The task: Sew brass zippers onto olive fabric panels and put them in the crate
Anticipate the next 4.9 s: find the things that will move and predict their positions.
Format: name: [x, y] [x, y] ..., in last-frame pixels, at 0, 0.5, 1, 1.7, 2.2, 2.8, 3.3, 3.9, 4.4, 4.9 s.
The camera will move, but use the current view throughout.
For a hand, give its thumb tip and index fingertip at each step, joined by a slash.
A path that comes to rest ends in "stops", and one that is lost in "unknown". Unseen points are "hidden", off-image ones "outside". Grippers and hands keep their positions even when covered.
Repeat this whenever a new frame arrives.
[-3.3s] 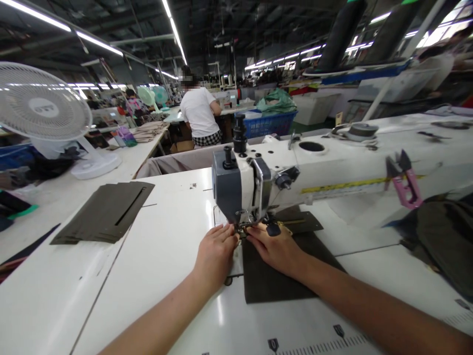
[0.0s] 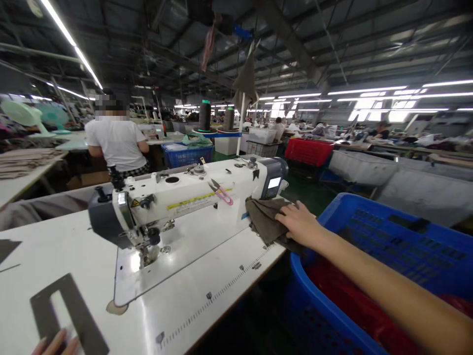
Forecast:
olive fabric panel with brass zipper: [270, 219] [210, 301] [197, 338] [183, 342] [203, 306] [180, 311] [194, 290] [193, 293] [186, 294] [189, 301]
slotted olive fabric strip: [78, 306] [64, 328] stops
right hand: [285, 222]/[280, 220] [219, 257]/[221, 260] [212, 291]/[213, 293] [216, 280]/[227, 290] [193, 251]/[194, 254] [184, 312]/[183, 308] [199, 252]/[203, 250] [214, 269]/[214, 252] [191, 327]/[191, 277] [168, 286]/[165, 261]

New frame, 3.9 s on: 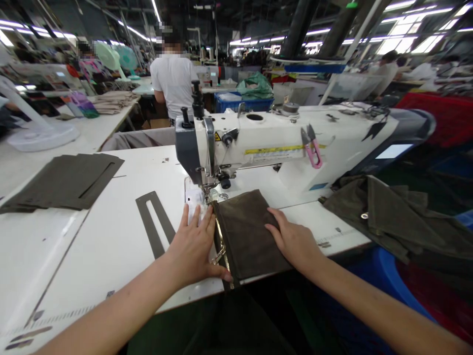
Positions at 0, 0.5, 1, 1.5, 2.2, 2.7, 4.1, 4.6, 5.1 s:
olive fabric panel with brass zipper: [248, 237] [243, 236] [245, 242] [244, 243] [241, 242] [241, 245] [252, 218] [251, 217] [250, 227]
slotted olive fabric strip: [155, 223] [155, 223] [155, 223] [155, 223] [177, 261] [178, 255] [204, 255] [203, 248] [213, 260]
left hand: [233, 282]/[218, 215] [233, 284]/[218, 216] [233, 283]/[217, 216] [195, 301]/[192, 254] [173, 324]/[174, 258] [159, 240]/[175, 233] [201, 231]/[216, 216] [201, 230]/[217, 213] [203, 229]/[215, 220]
right hand: [270, 224]/[270, 209] [244, 262]/[247, 223] [225, 223]/[223, 202] [225, 228]/[214, 214] [221, 232]/[209, 215] [223, 231]/[213, 216] [215, 226]/[209, 207] [216, 226]/[211, 205] [221, 233]/[213, 212]

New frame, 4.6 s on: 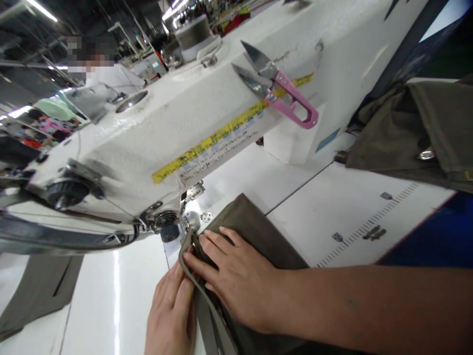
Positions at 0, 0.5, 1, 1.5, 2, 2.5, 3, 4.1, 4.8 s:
olive fabric panel with brass zipper: [250, 237] [251, 259] [243, 258] [234, 246] [235, 252] [235, 248] [230, 235] [225, 242] [216, 220]
slotted olive fabric strip: [208, 301] [225, 318] [220, 299] [212, 288] [216, 292] [219, 289] [211, 267] [196, 263] [192, 240]
left hand: [189, 294]/[199, 262] [188, 294]/[201, 269] [188, 274]/[196, 256] [186, 266]/[194, 248] [187, 265]/[195, 247] [185, 263]/[195, 245] [184, 256]/[192, 246] [185, 277]/[196, 264] [178, 255]/[187, 244]
right hand: [202, 285]/[186, 254] [214, 289]/[195, 259] [219, 267]/[191, 251] [216, 257]/[185, 245] [215, 257]/[191, 242] [213, 255]/[192, 239] [204, 247]/[184, 238] [209, 323]/[203, 308] [197, 270]/[198, 271]

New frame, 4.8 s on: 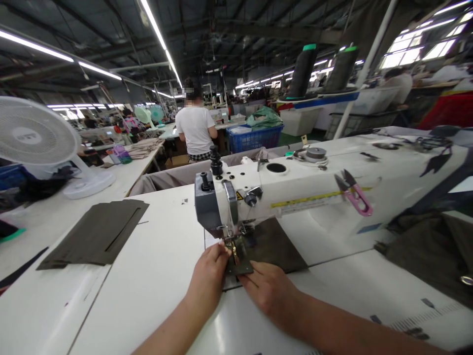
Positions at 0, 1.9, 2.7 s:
left hand: [228, 260]/[235, 255] [235, 288]/[234, 290] [231, 279]/[238, 273]

